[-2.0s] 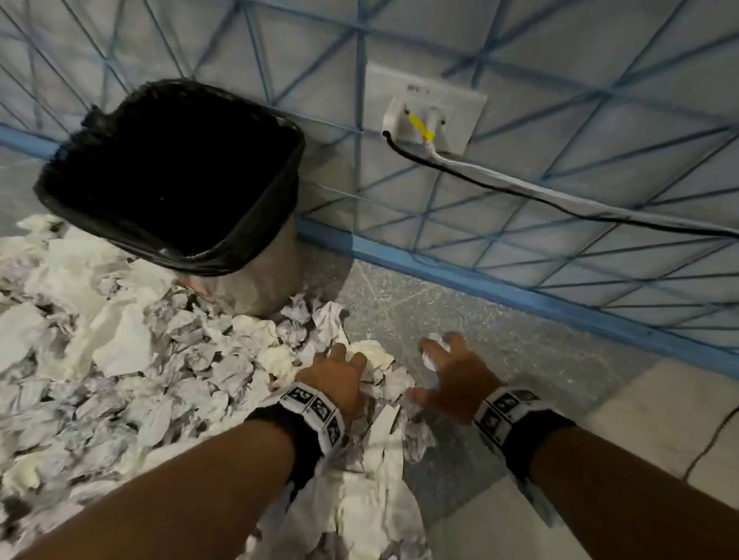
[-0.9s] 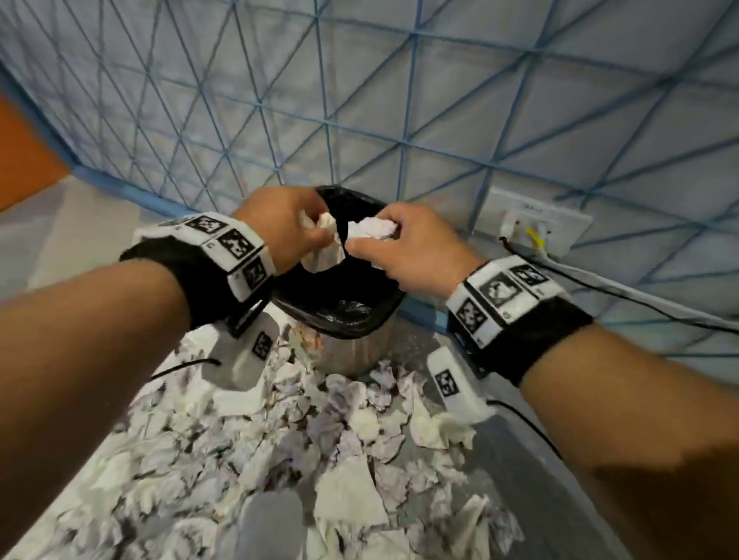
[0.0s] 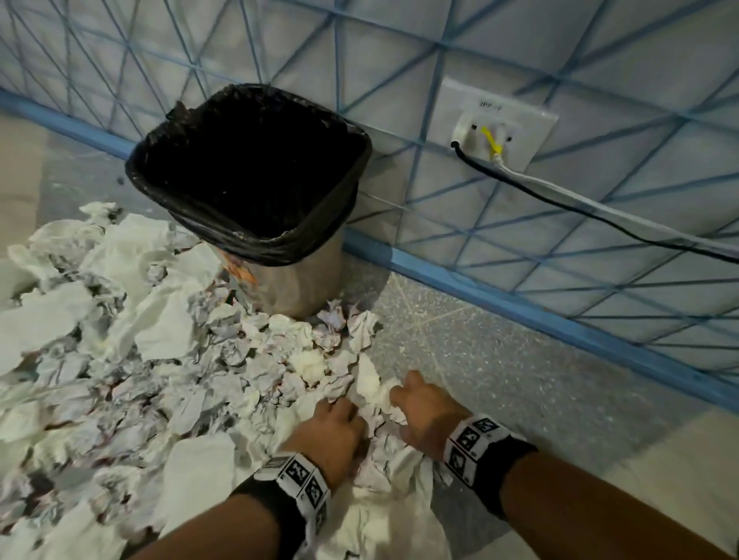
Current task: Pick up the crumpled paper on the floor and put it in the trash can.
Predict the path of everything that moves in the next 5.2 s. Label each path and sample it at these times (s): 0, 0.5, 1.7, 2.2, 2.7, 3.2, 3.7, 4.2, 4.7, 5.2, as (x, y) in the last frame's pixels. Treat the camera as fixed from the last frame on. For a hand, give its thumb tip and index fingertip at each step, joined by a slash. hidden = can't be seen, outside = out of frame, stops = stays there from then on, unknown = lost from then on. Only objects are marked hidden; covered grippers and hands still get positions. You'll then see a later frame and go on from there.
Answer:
crumpled cream paper: (376, 387) (413, 340) hidden hidden hidden hidden hidden hidden hidden hidden
crumpled white paper wad: (360, 425) (320, 348) hidden hidden hidden hidden hidden hidden hidden hidden
bunch of crumpled white tissue: hidden hidden (406, 469) (387, 469) outside hidden hidden hidden hidden hidden
crumpled white paper wad: hidden hidden (434, 482) (437, 508) (294, 80) hidden hidden hidden hidden hidden
crumpled cream paper wad: hidden hidden hidden hidden hidden hidden (294, 347) (270, 368) (230, 138) hidden
crumpled grayish paper ball: hidden hidden (330, 323) (330, 323) (330, 323) (330, 323) (324, 333) (358, 378) (285, 180) hidden
left hand: (360, 441)/(356, 422) (299, 419)/(318, 398) (396, 512)/(406, 443) (356, 490)/(366, 461) outside (257, 239)/(256, 234) (285, 376)/(298, 351) (249, 399)/(275, 381) (250, 150)/(243, 114) (288, 374)/(306, 344)
right hand: (400, 421)/(397, 399) (401, 406)/(392, 352) (420, 516)/(418, 437) (431, 528)/(429, 502) (299, 95)/(317, 71) (380, 249)/(381, 236) (324, 356)/(319, 323) (342, 384)/(342, 374) (253, 145)/(271, 132) (333, 440)/(339, 392)

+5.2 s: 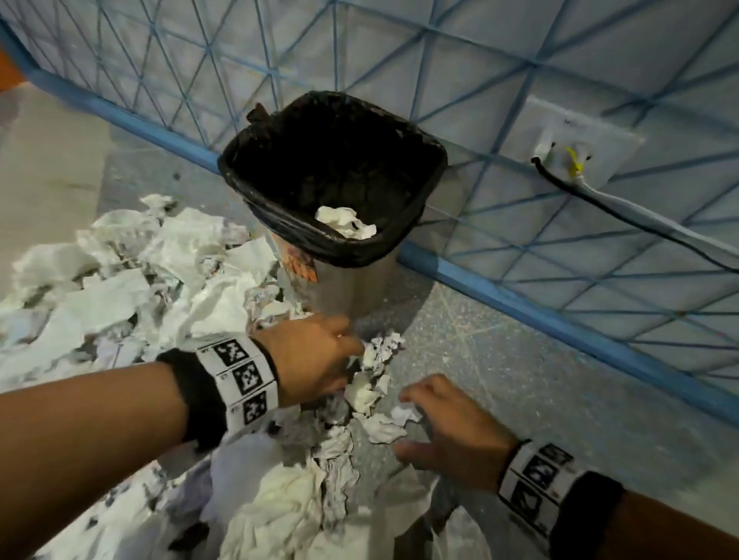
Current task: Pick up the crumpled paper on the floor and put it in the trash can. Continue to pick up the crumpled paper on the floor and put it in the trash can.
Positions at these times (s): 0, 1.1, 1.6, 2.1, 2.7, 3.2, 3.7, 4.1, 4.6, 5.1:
bunch of crumpled paper: (369, 372) (324, 89) hidden hidden hidden hidden hidden hidden hidden hidden
crumpled white paper piece: (388, 424) (414, 172) hidden hidden hidden hidden hidden hidden hidden hidden
crumpled white paper wad: hidden hidden hidden (284, 377) (276, 345) (330, 181) hidden hidden hidden hidden
small white crumpled paper ball: hidden hidden hidden (310, 420) (410, 352) (371, 213) hidden hidden hidden hidden
small crumpled paper wad: hidden hidden hidden hidden (283, 450) (283, 450) (283, 450) (282, 400) (282, 294) hidden
small white crumpled paper ball: hidden hidden hidden hidden (342, 443) (342, 443) (342, 443) (339, 456) (346, 250) hidden
left hand: (350, 376)/(365, 348) (358, 96)/(373, 29) (321, 323)/(315, 311) (287, 425)/(287, 398) (278, 372)/(299, 345) (335, 142)/(322, 99) (335, 301)/(340, 274) (305, 462)/(315, 444) (326, 314)/(331, 291) (302, 111)/(305, 94)
right hand: (391, 447)/(394, 399) (408, 202)/(432, 203) (403, 348)/(403, 336) (304, 429)/(309, 402) (405, 370)/(391, 351) (399, 168)/(426, 133) (343, 457)/(353, 386) (351, 459)/(344, 439) (358, 281)/(370, 270) (359, 160)/(373, 124)

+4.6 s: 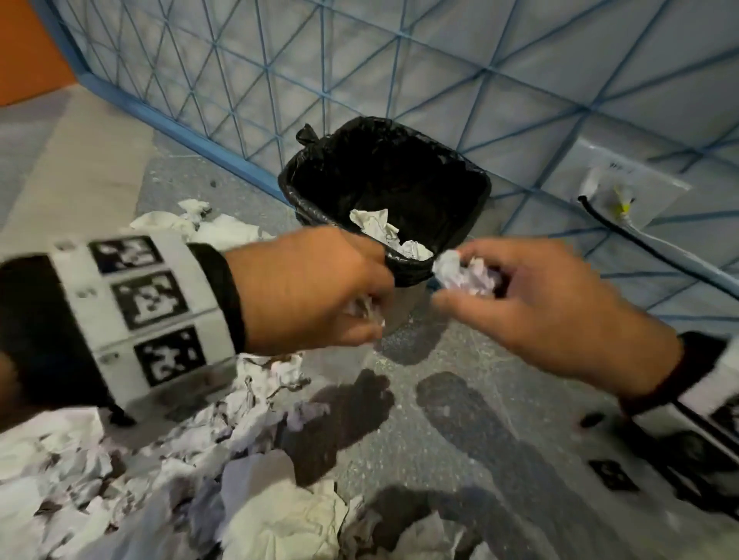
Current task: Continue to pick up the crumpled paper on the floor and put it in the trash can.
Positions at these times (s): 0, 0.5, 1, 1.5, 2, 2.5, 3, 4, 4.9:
large white tissue sheet: hidden hidden outside (440, 559) outside (397, 199) hidden hidden hidden
crumpled white tissue: hidden hidden outside outside outside (549, 193) hidden hidden hidden
crumpled white paper wad: hidden hidden hidden hidden hidden hidden hidden (362, 529) (371, 205)
crumpled white paper piece: hidden hidden hidden hidden hidden hidden outside outside (416, 241)
left hand: (395, 331)/(393, 308) (376, 137)/(376, 120) (453, 472)/(452, 464) outside outside (447, 118)/(441, 116) (372, 148)/(372, 137) (358, 536)/(365, 510) (382, 180)/(372, 165)
right hand: (430, 301)/(437, 292) (421, 185)/(434, 152) (543, 525)/(560, 547) outside outside (571, 220)/(581, 236) (456, 217)/(464, 187) outside (417, 205)/(438, 163)

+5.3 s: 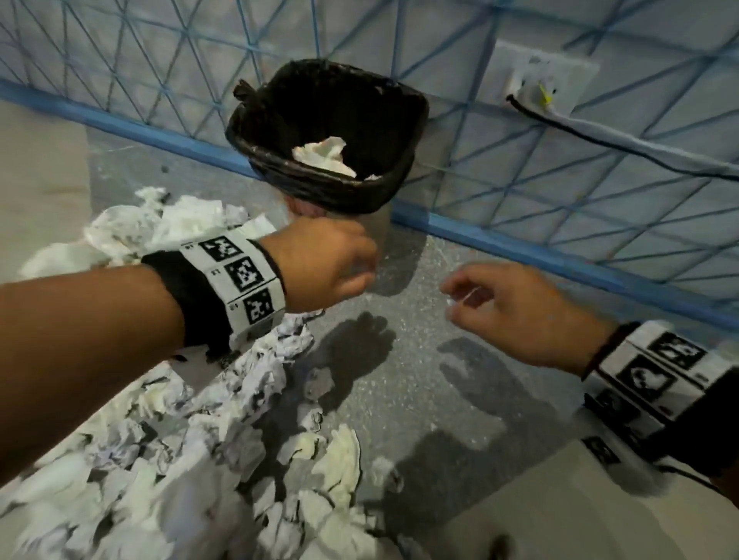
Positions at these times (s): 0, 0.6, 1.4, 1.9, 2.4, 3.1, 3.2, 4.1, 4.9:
large crumpled white tissue: hidden hidden outside (326, 482) (293, 20) (307, 145) (307, 145) (307, 145) hidden
white crumpled paper ball: hidden hidden (410, 510) (391, 476) (426, 102) hidden hidden hidden hidden
small white crumpled paper ball: (318, 383) (318, 383) (318, 383) (318, 383) (318, 383) (318, 383) (318, 383) (327, 369) hidden
crumpled white paper wad: hidden hidden hidden hidden hidden hidden hidden (240, 438) (322, 143)
left hand: (377, 276)/(374, 268) (399, 437)/(388, 382) (368, 538)/(382, 521) (300, 458)/(330, 440) outside (216, 118)/(236, 117) (222, 230)/(237, 233) (225, 459)/(238, 460) (311, 92)/(307, 69)
right hand: (446, 310)/(439, 290) (514, 433)/(486, 386) (414, 547)/(383, 466) (387, 496)/(370, 459) (390, 139)/(411, 106) (372, 115)/(363, 105) (345, 224)/(336, 214) (298, 400)/(297, 357) (376, 96)/(378, 85)

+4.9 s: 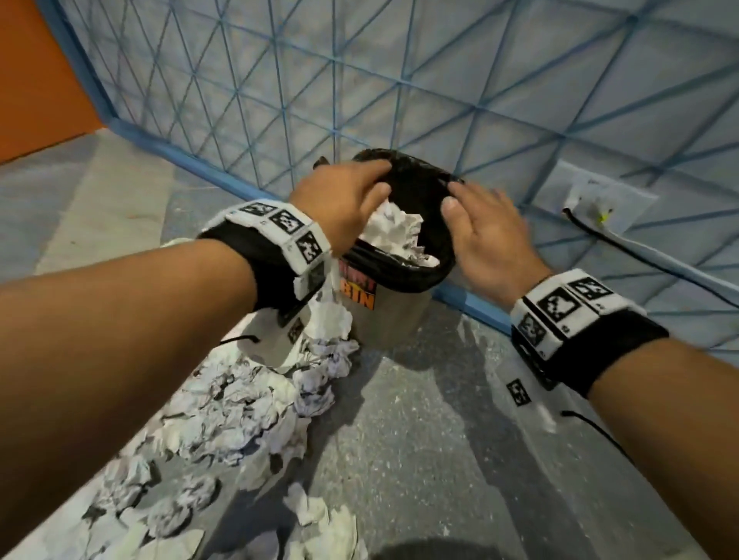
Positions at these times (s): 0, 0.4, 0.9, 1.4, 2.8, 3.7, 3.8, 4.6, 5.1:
bunch of crumpled paper: hidden outside outside (232, 480) hidden hidden hidden hidden hidden
crumpled cream tissue: (329, 554) (329, 554) outside (346, 419) hidden hidden hidden hidden hidden
white crumpled paper ball: hidden hidden hidden hidden outside outside (281, 511) hidden hidden
small white crumpled paper ball: hidden hidden hidden hidden outside outside (345, 535) hidden hidden
left hand: (389, 186)/(387, 164) (285, 454)/(294, 415) outside (257, 442)/(270, 432) outside outside/(285, 548) (275, 537)/(298, 472) (271, 344)/(264, 319) outside/(246, 541)
right hand: (447, 197)/(446, 184) (351, 492)/(352, 421) outside (334, 463)/(337, 423) outside outside outside/(333, 526) (363, 322)/(370, 296) (289, 559)/(283, 517)

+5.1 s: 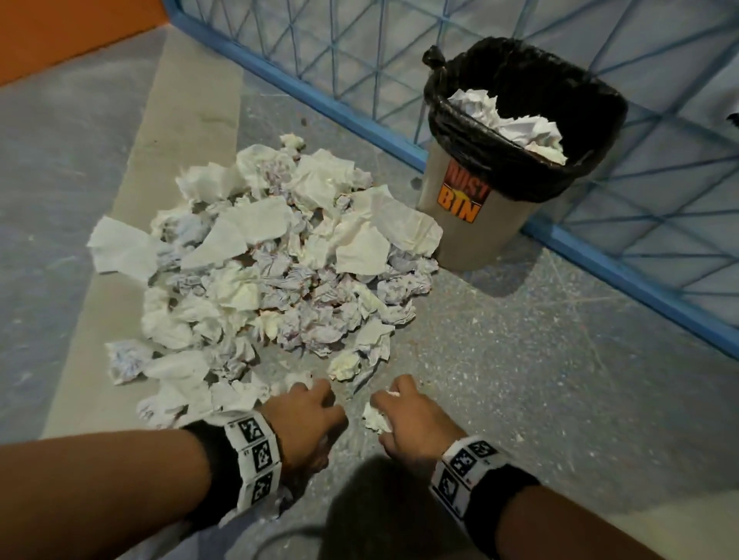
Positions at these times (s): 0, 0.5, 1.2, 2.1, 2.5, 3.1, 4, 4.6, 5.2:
crumpled cream paper scraps: (376, 417) (367, 382) (410, 311) hidden hidden hidden hidden hidden hidden
crumpled grayish paper wad: (298, 383) (320, 341) (341, 304) hidden hidden hidden hidden hidden hidden
small cream paper ball: (344, 366) (344, 366) (344, 366) (344, 366) (344, 366) (351, 376) (571, 109) hidden hidden
crumpled white tissue: hidden hidden hidden hidden (187, 354) (180, 363) (529, 71) hidden hidden
left hand: (327, 454)/(340, 418) (305, 385)/(328, 355) (338, 308)/(346, 304) (451, 90)/(431, 91) (263, 423)/(258, 366) (229, 401)/(228, 400) (533, 90)/(525, 77) (273, 260)/(273, 237) (135, 473)/(213, 385)
right hand: (381, 437)/(372, 404) (370, 393)/(356, 357) (410, 320)/(403, 311) (498, 124)/(496, 115) (355, 375)/(337, 342) (354, 375)/(347, 384) (584, 104)/(584, 105) (368, 238)/(366, 222) outside/(287, 483)

